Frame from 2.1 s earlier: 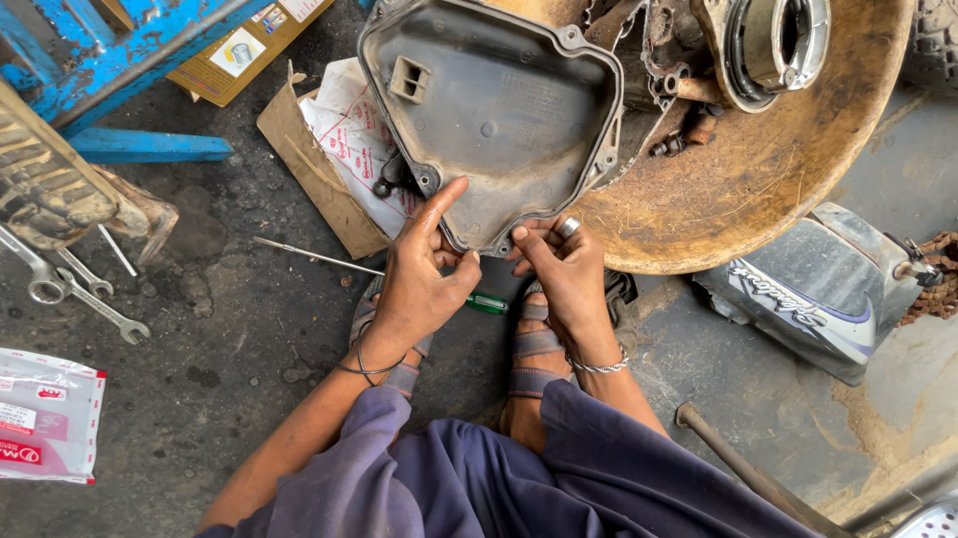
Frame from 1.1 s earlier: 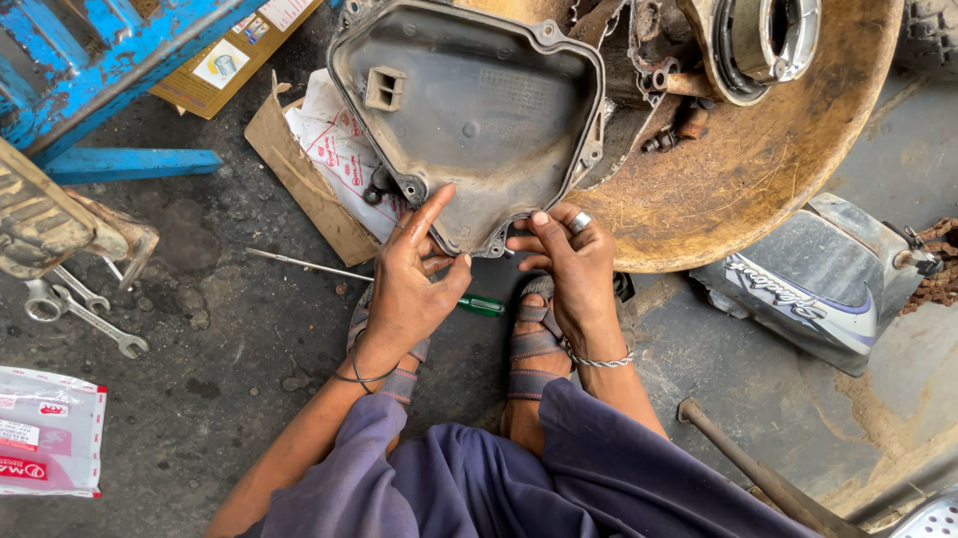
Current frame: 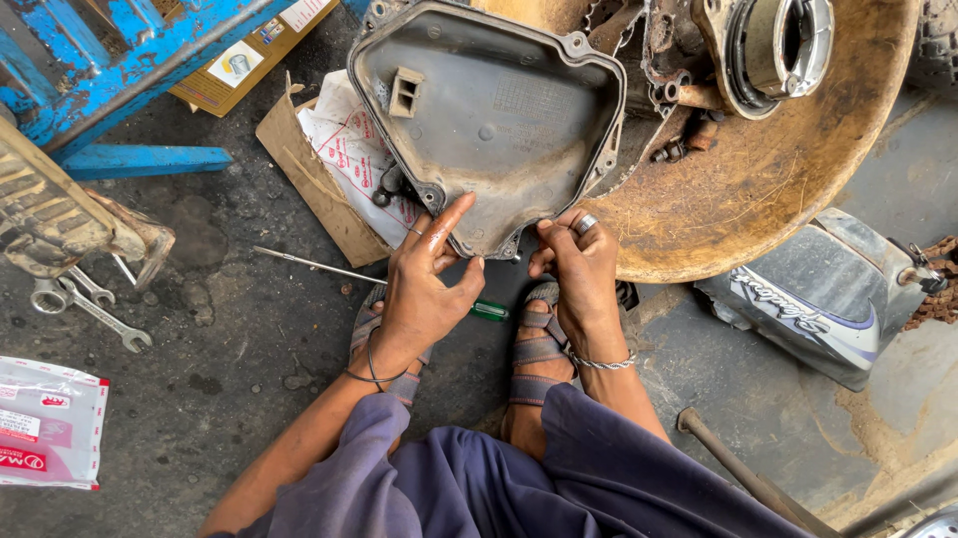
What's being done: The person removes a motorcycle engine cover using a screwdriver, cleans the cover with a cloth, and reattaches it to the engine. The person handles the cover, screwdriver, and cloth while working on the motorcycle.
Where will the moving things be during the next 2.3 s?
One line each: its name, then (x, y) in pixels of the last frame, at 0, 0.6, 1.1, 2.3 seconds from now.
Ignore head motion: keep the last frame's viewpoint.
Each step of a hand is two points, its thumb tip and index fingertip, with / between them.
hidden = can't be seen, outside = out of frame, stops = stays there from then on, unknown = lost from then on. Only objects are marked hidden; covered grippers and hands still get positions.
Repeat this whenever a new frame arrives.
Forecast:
dark grey plastic engine cover: (486, 127) (489, 127) (494, 138) outside
left hand: (477, 262)/(472, 191) (482, 262)/(478, 194) (479, 283)/(477, 232) (288, 327)/(303, 301)
right hand: (545, 224)/(551, 235) (548, 222)/(555, 229) (572, 243)/(558, 245) outside

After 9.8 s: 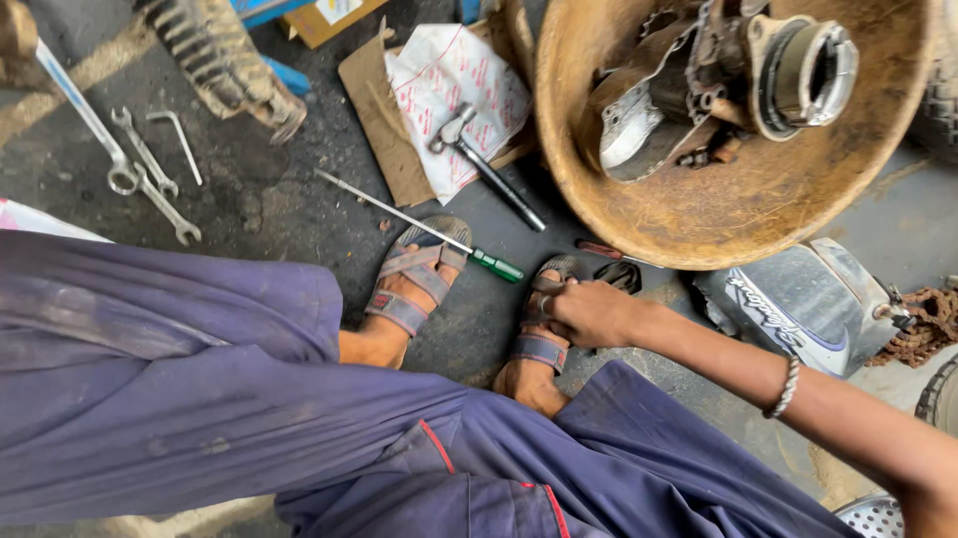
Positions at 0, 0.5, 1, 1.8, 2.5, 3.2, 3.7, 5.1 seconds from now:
long green-handled screwdriver: (421, 226) (418, 230) (374, 297) (227, 248) (249, 222) (716, 148) (814, 228) (590, 77)
round tan basin with metal parts: (733, 97) (733, 97) (733, 97) (733, 97) (733, 97) (733, 97) (712, 65) outside
brown cardboard sheet: (427, 117) (427, 117) (427, 117) (427, 117) (427, 117) (427, 117) (427, 117) (448, 113)
right hand: (557, 326)/(551, 316) (486, 264)/(485, 237) (489, 331)/(486, 343) (460, 317)/(454, 296) (412, 321)/(426, 312) (745, 168)/(736, 150) (761, 229)/(739, 228) (566, 95)/(593, 135)

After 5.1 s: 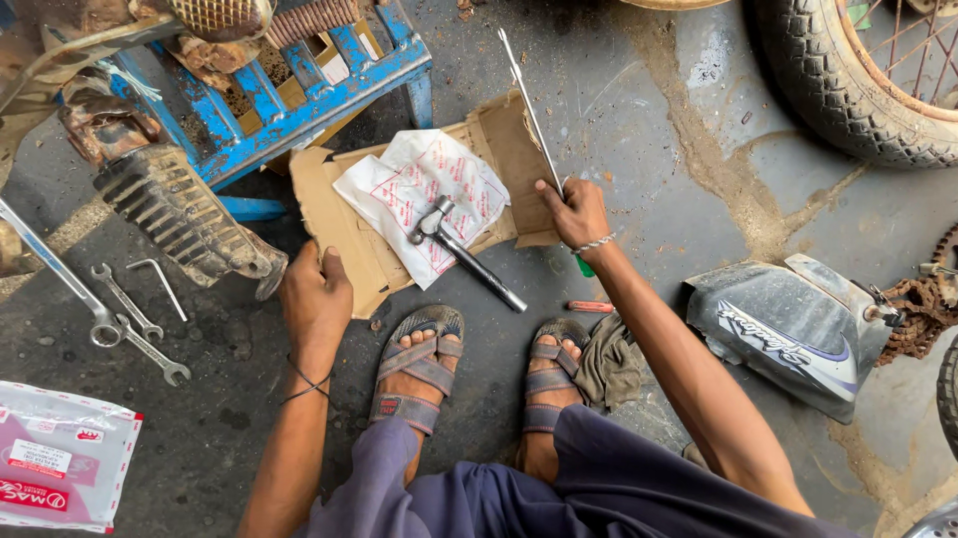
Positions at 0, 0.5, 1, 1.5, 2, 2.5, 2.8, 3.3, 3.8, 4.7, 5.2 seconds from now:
long green-handled screwdriver: (545, 152) (770, 157) (745, 175) (623, 208) (540, 240) (529, 288) (578, 219) (579, 209) (595, 218) (585, 121) outside
brown cardboard sheet: (419, 206) (663, 176) (671, 173) stops
white paper with red print: (424, 197) (636, 171) (672, 164) stops
black-handled ball-peen hammer: (467, 259) (653, 253) (673, 235) stops
small rusty screw: (376, 324) (376, 324) (376, 324) (377, 307) (379, 287) (381, 267) (422, 223) outside (196, 50) hidden hidden
left hand: (336, 243)/(337, 233) (574, 178)/(575, 138) (344, 332)/(340, 318) (386, 309)/(368, 306) (374, 308)/(373, 305) (377, 262)/(387, 255) (420, 229)/(415, 209) (246, 52)/(267, 16) (205, 45)/(247, 12) outside unknown
right hand: (526, 170)/(559, 200) (725, 151)/(746, 191) (749, 185)/(731, 198) (638, 216)/(635, 239) (581, 291)/(554, 269) (578, 340)/(545, 324) (616, 307)/(590, 270) (669, 295)/(659, 240) (706, 288)/(694, 242) (695, 248)/(708, 209) (735, 183)/(822, 111)

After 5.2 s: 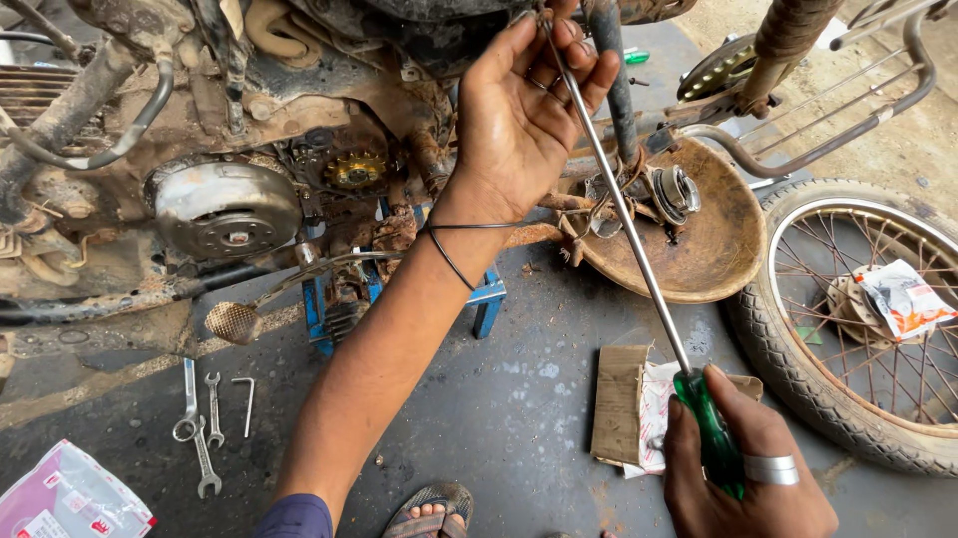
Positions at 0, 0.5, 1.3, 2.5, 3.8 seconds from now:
long green-handled screwdriver: (641, 262) (655, 257) (693, 205) (693, 284) (673, 262)
left hand: (524, 23)/(569, 12) (529, 8)/(557, 38) (544, 32)/(571, 23) (619, 130)/(657, 142) (574, 89)/(597, 116)
right hand: (673, 397)/(708, 367) (689, 381)/(729, 346) (774, 347)/(807, 323) (766, 519)/(818, 461) (741, 417)/(742, 332)

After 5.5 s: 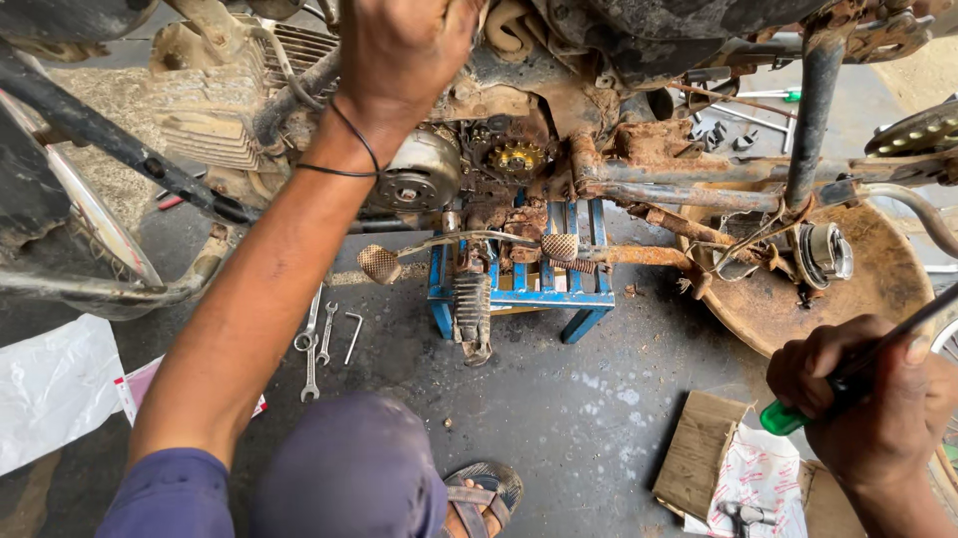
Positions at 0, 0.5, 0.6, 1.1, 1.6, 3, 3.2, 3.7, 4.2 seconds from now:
long green-handled screwdriver: (913, 329) (884, 309) (880, 313) (828, 428) (825, 388) (715, 304) (719, 307) (657, 289) (587, 254)
small rusty screw: (448, 423) (448, 423) (448, 423) (448, 423) hidden (572, 115) (574, 122) (553, 53) hidden
right hand: (914, 347)/(825, 372) (882, 338)/(798, 362) (877, 334)/(793, 361) (874, 405)/(814, 418) (821, 435)/(776, 459) (769, 398)/(763, 347) (783, 401)/(788, 350) (682, 380)/(657, 332) (613, 444)/(613, 357)

